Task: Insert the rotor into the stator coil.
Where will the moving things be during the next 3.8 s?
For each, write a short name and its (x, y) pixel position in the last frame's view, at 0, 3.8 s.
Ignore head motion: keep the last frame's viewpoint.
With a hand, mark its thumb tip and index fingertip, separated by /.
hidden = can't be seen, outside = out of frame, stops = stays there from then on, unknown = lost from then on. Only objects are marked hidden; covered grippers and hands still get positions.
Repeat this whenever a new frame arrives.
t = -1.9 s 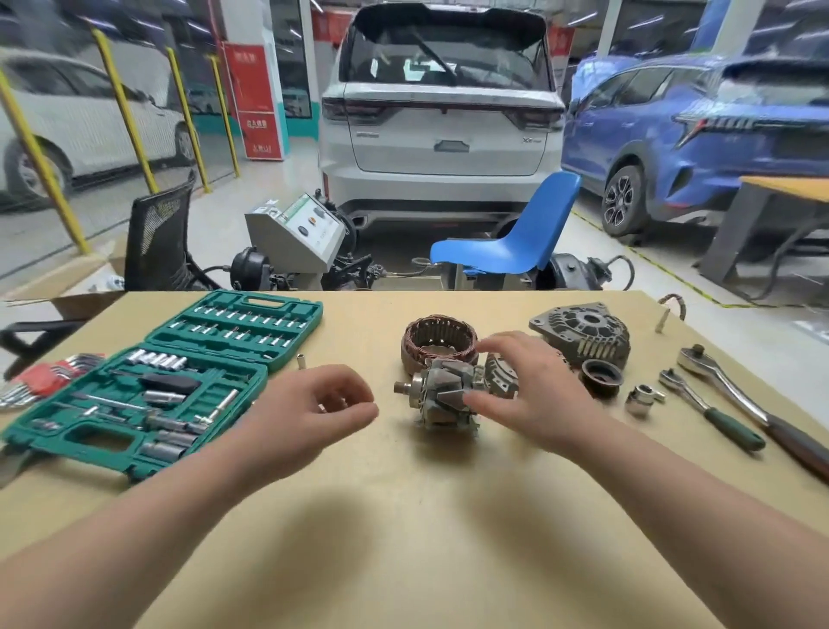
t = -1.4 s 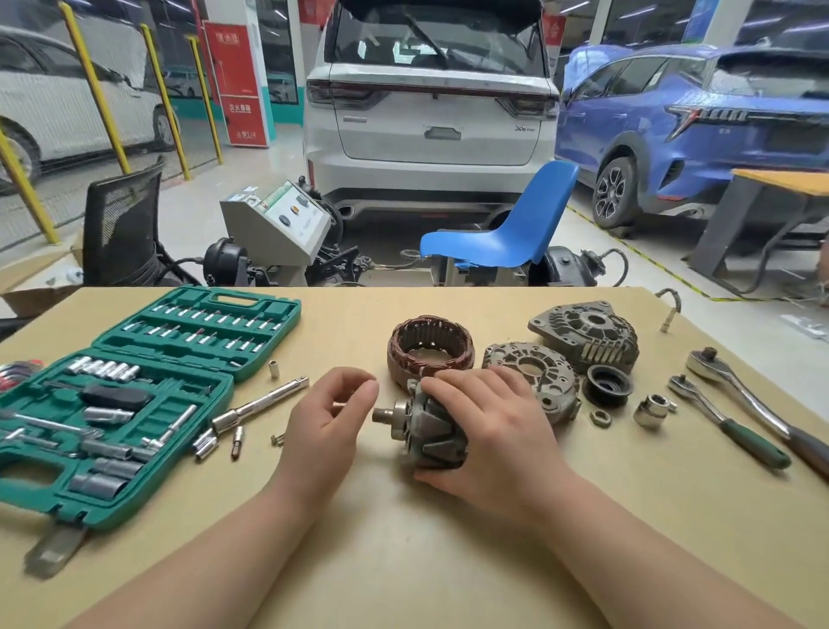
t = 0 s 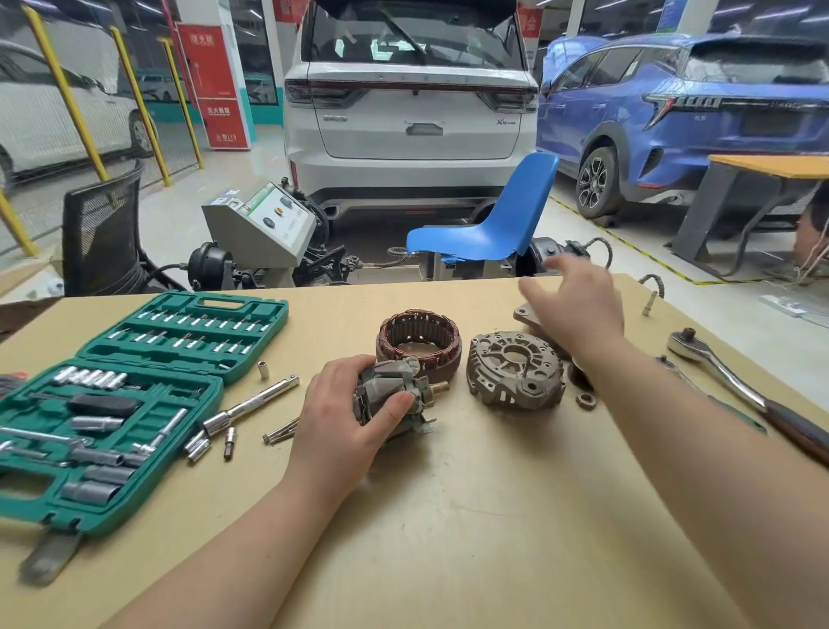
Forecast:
metal claw-pole rotor with shaft: (386, 399) (318, 423)
copper-wound stator ring: (418, 344) (107, 366)
right hand: (522, 277)/(541, 264) (124, 431)/(84, 297)

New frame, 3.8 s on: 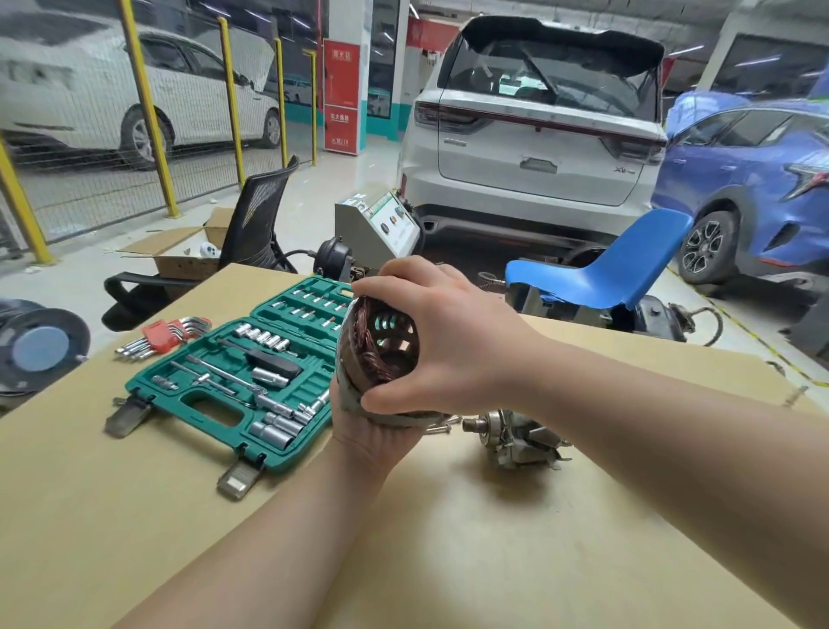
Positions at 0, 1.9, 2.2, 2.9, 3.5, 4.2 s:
metal claw-pole rotor with shaft: (523, 436) (516, 430) (531, 442) (577, 467) (626, 472) (598, 448)
copper-wound stator ring: (389, 345) hidden hidden (426, 376) (495, 428) (493, 451)
alternator end housing with mounting ears: hidden hidden hidden (423, 411) (480, 454) (488, 478)
right hand: (366, 398)/(349, 281) (515, 482)/(491, 383) (520, 481)/(518, 393) (617, 431)/(567, 427) (672, 444)/(617, 434) (588, 516)/(574, 349)

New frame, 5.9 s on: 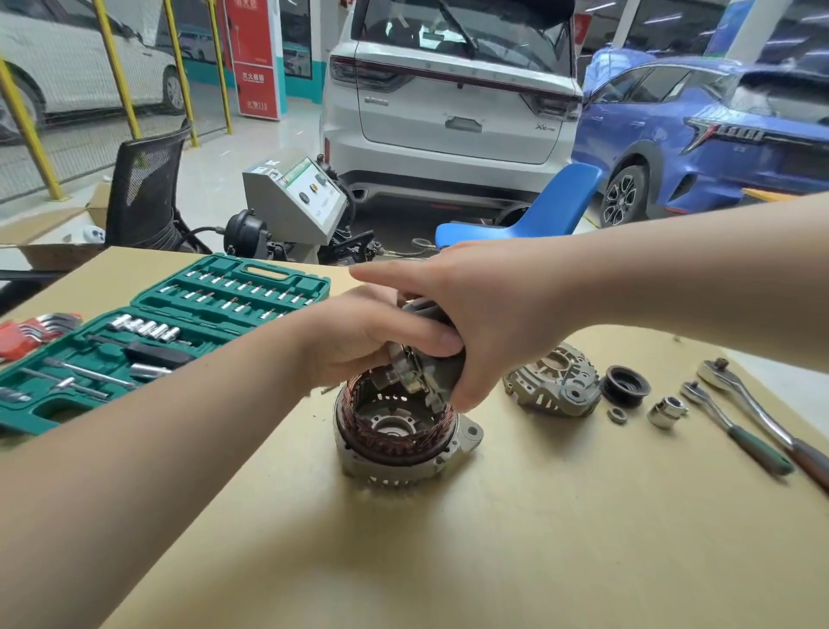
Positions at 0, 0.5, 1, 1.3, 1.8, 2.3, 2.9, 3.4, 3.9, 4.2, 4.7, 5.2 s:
metal claw-pole rotor with shaft: (427, 353) (398, 272) (403, 298) (403, 298) (408, 312) (426, 365) (400, 380) (401, 390) (419, 393) (427, 392) (441, 396) (436, 397)
left hand: (443, 357)/(465, 342) (405, 277)/(401, 260) (428, 337)/(382, 232) (417, 332)/(373, 228) (427, 364)/(378, 237) (406, 496)/(352, 317) (396, 488)/(367, 335) (396, 493)/(373, 338) (412, 486)/(396, 331) (416, 486)/(407, 335) (426, 493)/(415, 332) (414, 500)/(416, 346)
right hand: (438, 388)/(380, 267) (466, 264)/(470, 218) (394, 300)/(390, 235) (405, 208)/(434, 239) (412, 247)/(470, 268) (412, 301)/(475, 297) (390, 315)/(449, 307) (386, 338)/(441, 333) (408, 345)/(463, 354) (420, 346)/(474, 357) (422, 348)/(477, 360) (428, 473)/(453, 375)

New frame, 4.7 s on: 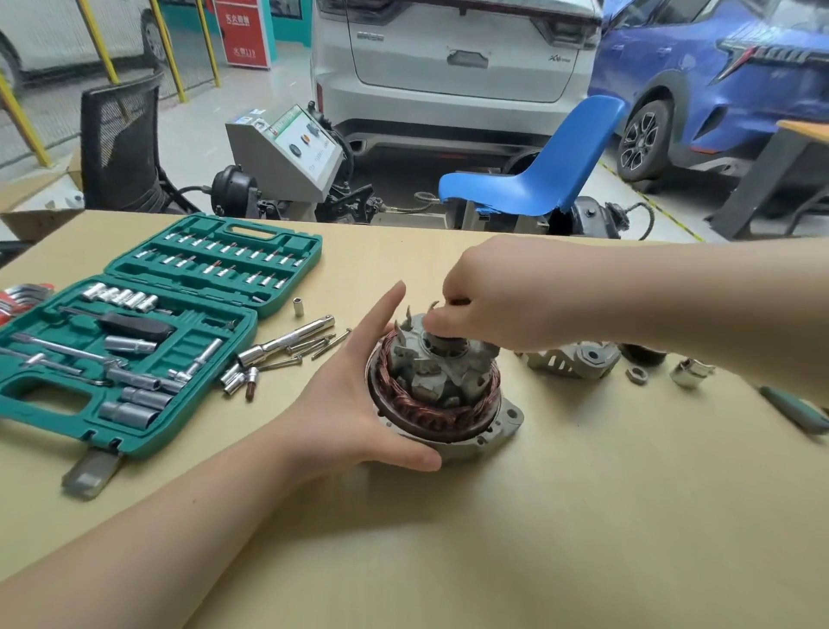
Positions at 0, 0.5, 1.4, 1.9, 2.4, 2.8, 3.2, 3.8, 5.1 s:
metal claw-pole rotor with shaft: (440, 363) (436, 363) (439, 355) (427, 361) (418, 363) (426, 359) (436, 352) (460, 336) (478, 278)
copper-wound stator ring: (434, 393) (434, 393) (434, 393) (434, 393) (434, 393) (429, 390) (434, 384) (438, 365) (422, 311)
left hand: (427, 467)/(410, 291) (414, 474)/(411, 307) (429, 470)/(403, 295) (419, 462)/(398, 295) (417, 464)/(393, 301) (416, 462)/(397, 299) (421, 450)/(398, 306) (452, 424)/(404, 275) (379, 247)/(435, 245)
right hand: (417, 310)/(481, 322) (428, 446)/(454, 339) (407, 396)/(428, 288) (410, 332)/(411, 311) (425, 297)/(410, 312) (440, 294)/(427, 319) (460, 283)/(442, 306) (514, 239)/(479, 274) (567, 199)/(516, 232)

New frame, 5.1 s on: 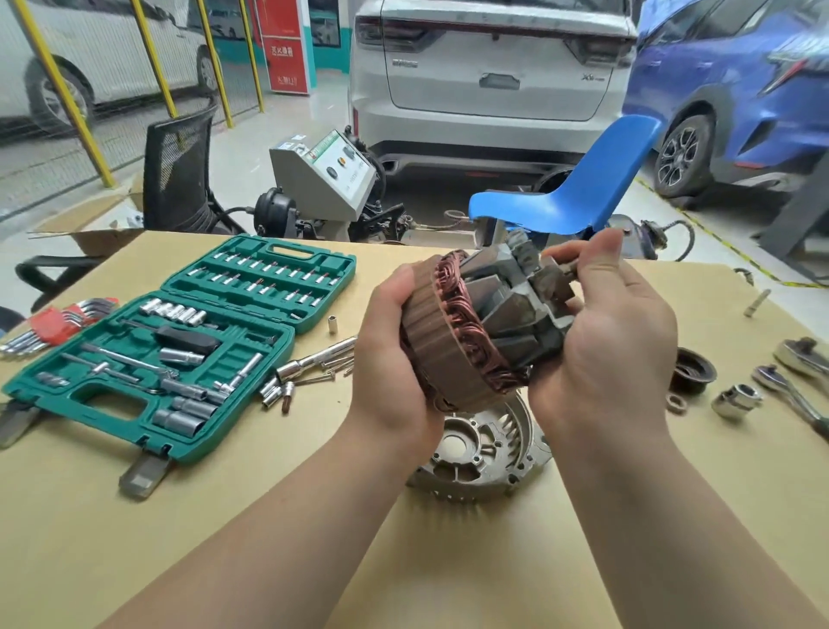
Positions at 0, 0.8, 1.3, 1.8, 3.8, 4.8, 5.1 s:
metal claw-pole rotor with shaft: (509, 305) (466, 302) (433, 305) (435, 306) (478, 318) (507, 390) (486, 392)
copper-wound stator ring: (453, 333) (420, 333) (418, 338) (417, 341) (442, 327) (476, 402) (478, 396)
alternator end housing with mounting ears: (473, 449) (473, 449) (473, 449) (473, 449) (473, 449) (438, 450) (442, 473)
left hand: (414, 273)/(467, 271) (360, 281)/(426, 264) unknown
right hand: (600, 230)/(548, 262) (553, 221)/(503, 254) (491, 226)/(459, 249) (480, 212)/(454, 245) (425, 353)/(500, 286) (464, 439)/(524, 355) (442, 449)/(495, 361)

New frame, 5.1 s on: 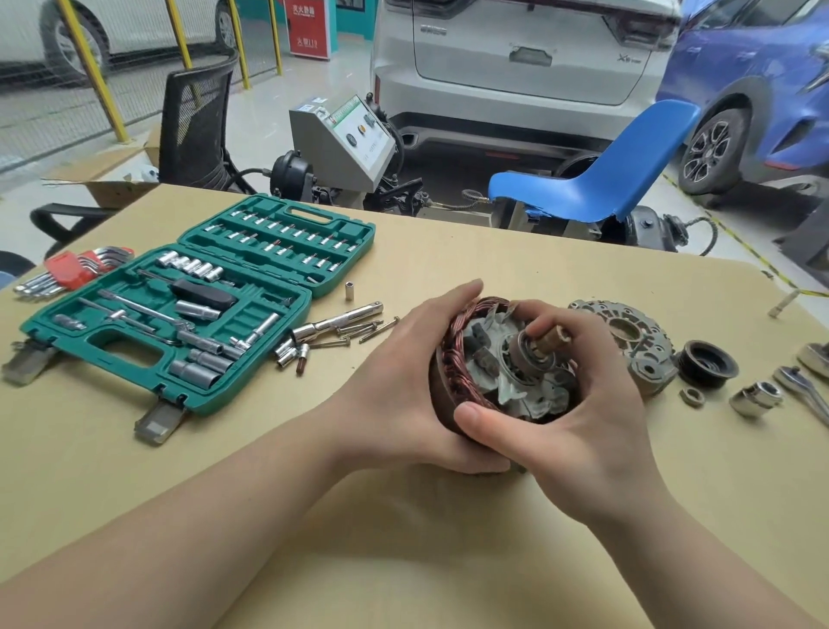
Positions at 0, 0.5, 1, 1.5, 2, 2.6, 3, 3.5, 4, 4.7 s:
metal claw-pole rotor with shaft: (516, 363) (500, 351) (500, 360) (494, 360) (505, 358) (507, 369) (511, 371) (515, 383) (500, 352) (490, 374)
copper-wound stator ring: (501, 370) (490, 367) (491, 372) (485, 382) (493, 380) (500, 386) (502, 390) (506, 396) (495, 367) (478, 371)
alternator end housing with mounting ears: (473, 428) (473, 428) (473, 428) (472, 437) (468, 426) (479, 420) (490, 426) (493, 429) (496, 402) (465, 365)
left hand: (494, 457)/(481, 284) (499, 439)/(475, 299) (503, 447)/(475, 311) (485, 492)/(454, 301) (471, 463)/(456, 300) (486, 460)/(462, 302) (483, 465)/(463, 311) (485, 471)/(467, 314) (471, 444)/(450, 293) (460, 446)/(471, 329)
right hand: (466, 416)/(525, 333) (457, 397)/(501, 318) (460, 404)/(495, 334) (456, 410)/(485, 338) (469, 403)/(494, 333) (568, 333)/(552, 319) (559, 334)/(517, 350) (549, 355)/(523, 352) (536, 326)/(515, 308) (502, 313)/(489, 297)

